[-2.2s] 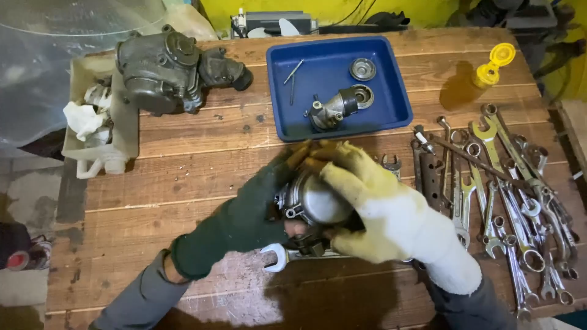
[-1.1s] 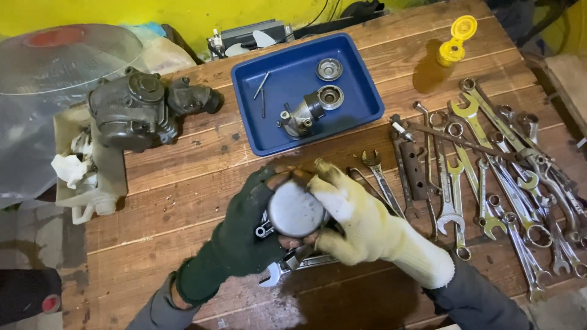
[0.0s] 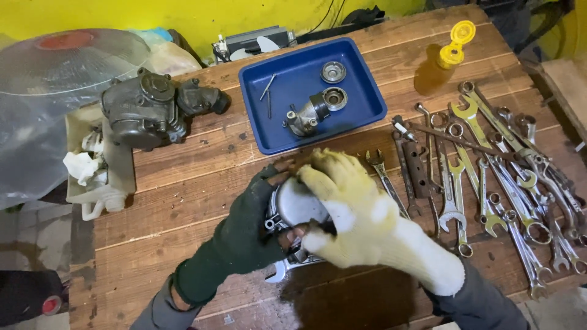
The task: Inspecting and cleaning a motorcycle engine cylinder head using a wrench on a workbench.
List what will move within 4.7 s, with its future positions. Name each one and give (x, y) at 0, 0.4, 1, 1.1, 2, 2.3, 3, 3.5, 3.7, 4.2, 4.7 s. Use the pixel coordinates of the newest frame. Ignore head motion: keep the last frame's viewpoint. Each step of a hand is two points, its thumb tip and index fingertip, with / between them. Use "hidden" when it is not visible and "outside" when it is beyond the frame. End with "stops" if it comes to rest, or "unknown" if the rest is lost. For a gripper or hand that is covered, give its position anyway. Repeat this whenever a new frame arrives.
finned metal cylinder head: (295, 222) (296, 221) (298, 223) (298, 224) (294, 227) (302, 215) (302, 215) (302, 215) (302, 215) (302, 215) (307, 211)
round metal cam cover: (301, 202) (303, 201) (303, 203) (304, 204) (302, 205) (319, 178) (282, 70) (301, 79) (300, 80) (292, 82) (292, 82)
left hand: (296, 230)/(288, 172) (299, 241)/(291, 170) (299, 238)/(290, 163) (302, 236)/(294, 165) (296, 234)/(295, 170) (299, 231)/(290, 155) (277, 56)/(271, 74) (303, 82)/(291, 70) (294, 98)/(288, 84) (295, 163)/(305, 129) (281, 219)/(286, 175)
right hand: (303, 230)/(303, 179) (296, 245)/(311, 161) (319, 234)/(315, 169) (317, 232)/(317, 174) (313, 242)/(315, 180) (324, 194)/(320, 132) (373, 182)/(361, 153) (357, 199)/(362, 178) (373, 205)/(374, 173) (373, 199)/(372, 182) (375, 206)/(369, 191)

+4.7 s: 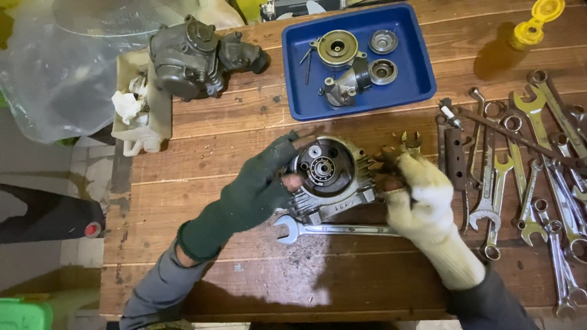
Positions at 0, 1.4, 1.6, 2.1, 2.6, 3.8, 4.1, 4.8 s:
short steel camshaft with bearing: (323, 169) hidden hidden (323, 173) (375, 137) (388, 92) stops
left hand: (301, 178)/(314, 136) (288, 218)/(291, 149) (288, 217)/(288, 149) (291, 217)/(290, 149) (289, 215)/(288, 148) (293, 220)/(294, 150) (295, 217)/(293, 149) (306, 223)/(298, 141)
right hand: (401, 185)/(398, 170) (337, 182)/(329, 165) (338, 182)/(329, 163) (342, 183)/(334, 163) (396, 145)/(391, 118) (408, 93)/(404, 80) (396, 135)/(394, 115) (356, 155)/(350, 120)

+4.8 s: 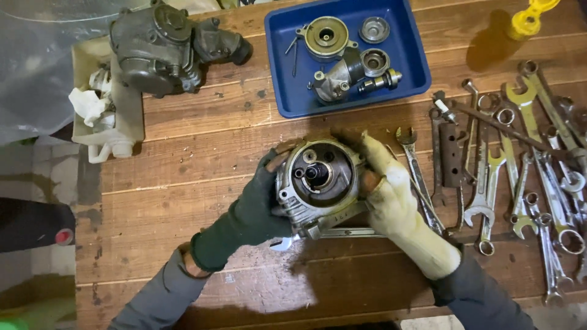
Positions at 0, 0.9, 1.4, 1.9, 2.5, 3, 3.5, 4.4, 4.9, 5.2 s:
finned metal cylinder head: (320, 186) (333, 202) (332, 202) (331, 204) (332, 202) (332, 203) (328, 202) (326, 198) (329, 194) (326, 191)
left hand: (308, 238)/(293, 146) (314, 248)/(301, 169) (318, 247)/(307, 172) (315, 235)/(302, 168) (306, 225)/(292, 160) (297, 199)/(290, 149) (288, 172)/(292, 147) (301, 160)/(320, 155) (305, 146)/(338, 160) (297, 176)/(311, 145)
right hand: (361, 163)/(350, 122) (370, 197)/(366, 151) (376, 190)/(369, 146) (386, 188)/(377, 143) (374, 188)/(368, 147) (374, 193)/(377, 150) (369, 194)/(363, 149) (375, 189)/(366, 145) (367, 182)/(371, 139) (385, 187)/(373, 146)

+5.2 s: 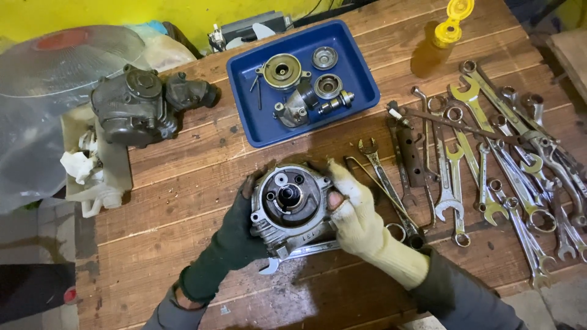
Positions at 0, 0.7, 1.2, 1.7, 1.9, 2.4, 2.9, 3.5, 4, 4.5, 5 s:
left hand: (266, 198)/(276, 168) (260, 172)/(289, 167) (255, 177)/(259, 212) (257, 179)/(266, 207) (258, 177)/(280, 195) (285, 242)/(259, 178) (258, 181)/(284, 184) (278, 234)/(256, 172) (287, 239)/(262, 172) (258, 187)/(257, 204) (258, 170)/(249, 216)
right hand: (335, 195)/(320, 161) (324, 195)/(328, 160) (338, 201)/(322, 166) (339, 200)/(321, 166) (338, 197)/(320, 164) (339, 200)/(336, 167) (338, 198)/(334, 166) (328, 190)/(333, 163) (338, 198)/(330, 163) (321, 186)/(323, 160) (323, 188)/(328, 158)

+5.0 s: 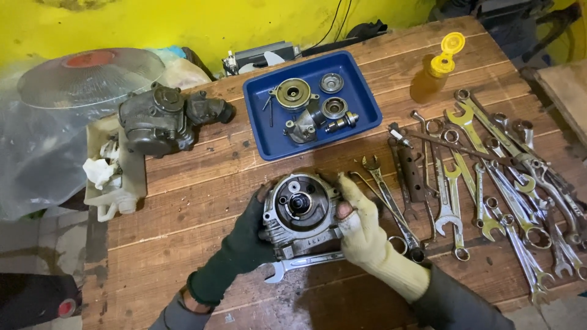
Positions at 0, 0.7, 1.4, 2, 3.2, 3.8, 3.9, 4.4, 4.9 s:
left hand: (270, 179)/(260, 221) (269, 186)/(273, 214) (270, 188)/(284, 210) (268, 191)/(283, 212) (268, 189)/(291, 203) (267, 191)/(299, 202) (268, 188)/(273, 218) (270, 190)/(286, 210) (268, 189)/(290, 205)
right hand: (330, 197)/(335, 169) (344, 206)/(326, 179) (348, 209)/(334, 174) (346, 207)/(334, 175) (346, 209)/(339, 178) (346, 210)/(339, 177) (346, 211)/(341, 179) (345, 209)/(342, 180) (346, 208)/(338, 177)

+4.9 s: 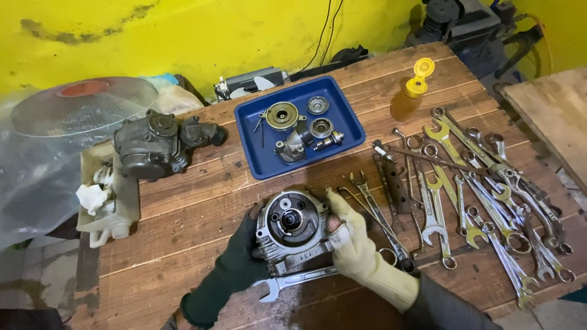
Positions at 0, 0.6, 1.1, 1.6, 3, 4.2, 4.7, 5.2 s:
finned metal cylinder head: (292, 230) (291, 230) (291, 230) (291, 230) (293, 229) (296, 230) (294, 227) (298, 245)
left hand: (261, 206)/(282, 221) (260, 206)/(279, 218) (273, 243)/(269, 206) (260, 206)/(276, 224) (261, 206)/(263, 236) (283, 279)/(254, 205) (280, 250)/(260, 197) (303, 270)/(275, 206)
right hand: (334, 220)/(325, 191) (336, 220)/(326, 191) (335, 219)/(327, 191) (335, 222)/(329, 192) (336, 221)/(330, 193) (345, 199)/(328, 178) (327, 226)/(332, 195) (332, 248)/(340, 209)

